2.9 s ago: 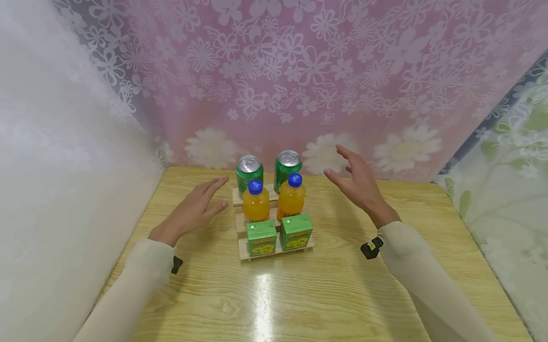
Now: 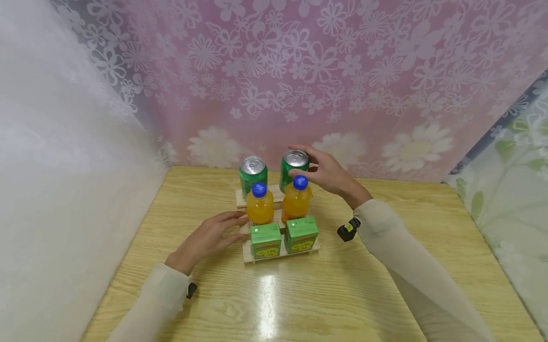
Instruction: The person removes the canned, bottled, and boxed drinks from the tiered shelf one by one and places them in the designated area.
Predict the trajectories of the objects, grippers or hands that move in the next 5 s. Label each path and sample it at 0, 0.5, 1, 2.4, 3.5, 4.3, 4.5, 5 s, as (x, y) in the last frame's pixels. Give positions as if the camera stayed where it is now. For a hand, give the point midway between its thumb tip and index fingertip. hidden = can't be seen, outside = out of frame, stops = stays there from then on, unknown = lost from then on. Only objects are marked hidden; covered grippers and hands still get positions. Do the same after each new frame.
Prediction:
green soda can: (295, 169) (317, 162) (340, 168) (357, 192) (355, 194) (352, 199) stops
right hand: (295, 159) (319, 150) (344, 156) (363, 182) (362, 182) (356, 162) (348, 157) (328, 147)

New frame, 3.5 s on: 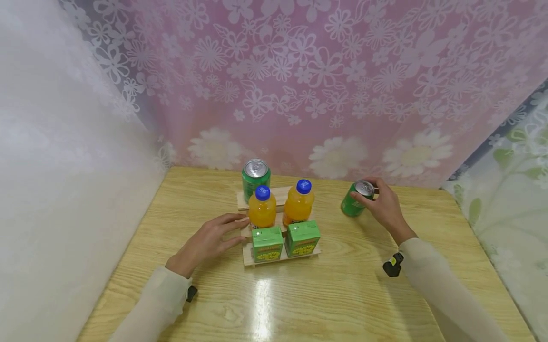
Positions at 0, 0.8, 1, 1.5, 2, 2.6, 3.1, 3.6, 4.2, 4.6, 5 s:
green soda can: (256, 178) (256, 178) (256, 178) (256, 178) (256, 178) (256, 178) (256, 178) (255, 179) (255, 179) (256, 177) (263, 167)
right hand: (363, 186) (357, 167) (351, 162) (331, 150) (306, 144) (281, 148) (264, 160) (257, 170) (255, 175) (255, 173) (263, 159)

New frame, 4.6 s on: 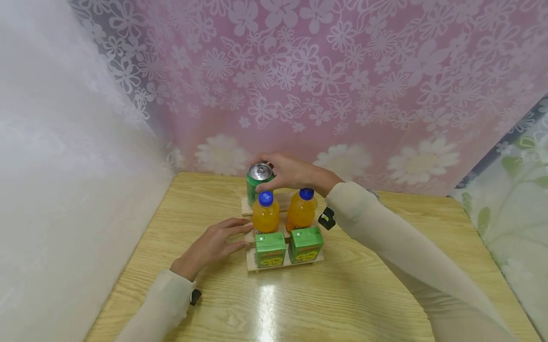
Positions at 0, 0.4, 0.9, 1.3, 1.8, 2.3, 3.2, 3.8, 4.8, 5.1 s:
green soda can: (260, 182) (267, 172) (287, 161) (310, 155) (339, 155) (365, 159) (392, 172) (400, 184) (397, 207) (396, 209)
right hand: (259, 178) (267, 165) (288, 153) (312, 147) (342, 145) (369, 148) (398, 161) (407, 174) (404, 196) (402, 199)

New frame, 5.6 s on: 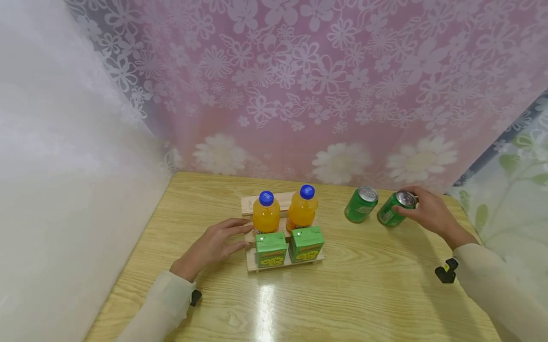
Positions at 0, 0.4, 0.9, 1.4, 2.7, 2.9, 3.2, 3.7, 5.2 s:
orange soda bottle with blue cap: (302, 210) (302, 210) (302, 210) (302, 210) (302, 210) (302, 210) (302, 209) (302, 210) (334, 200)
right hand: (402, 199) (401, 193) (395, 175) (376, 175) (325, 189) (317, 195) (309, 201) (305, 206) (339, 194)

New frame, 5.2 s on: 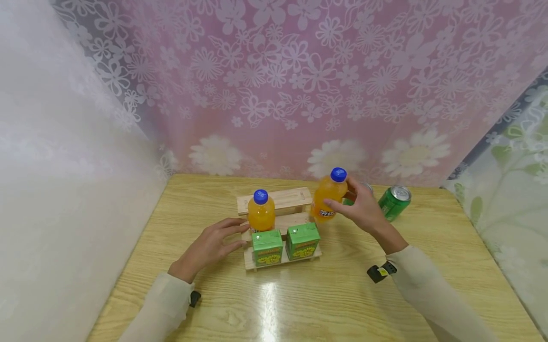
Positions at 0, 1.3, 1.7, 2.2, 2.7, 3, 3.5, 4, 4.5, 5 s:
orange soda bottle with blue cap: (329, 197) (379, 207) (403, 207) (427, 210) (431, 210) (431, 210) (424, 208) stops
right hand: (333, 190) (386, 201) (411, 201) (435, 205) (440, 205) (438, 206) (433, 203) (433, 204) (432, 204) (450, 202)

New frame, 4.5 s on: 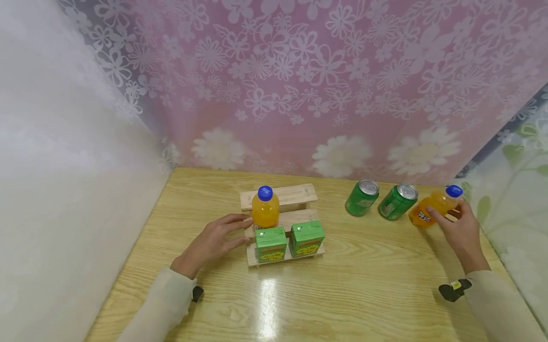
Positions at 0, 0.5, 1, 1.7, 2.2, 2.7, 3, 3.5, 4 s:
right hand: (440, 203) (458, 202) (466, 187) (403, 184) (367, 185) (330, 191) (313, 192) (291, 196) (276, 208)

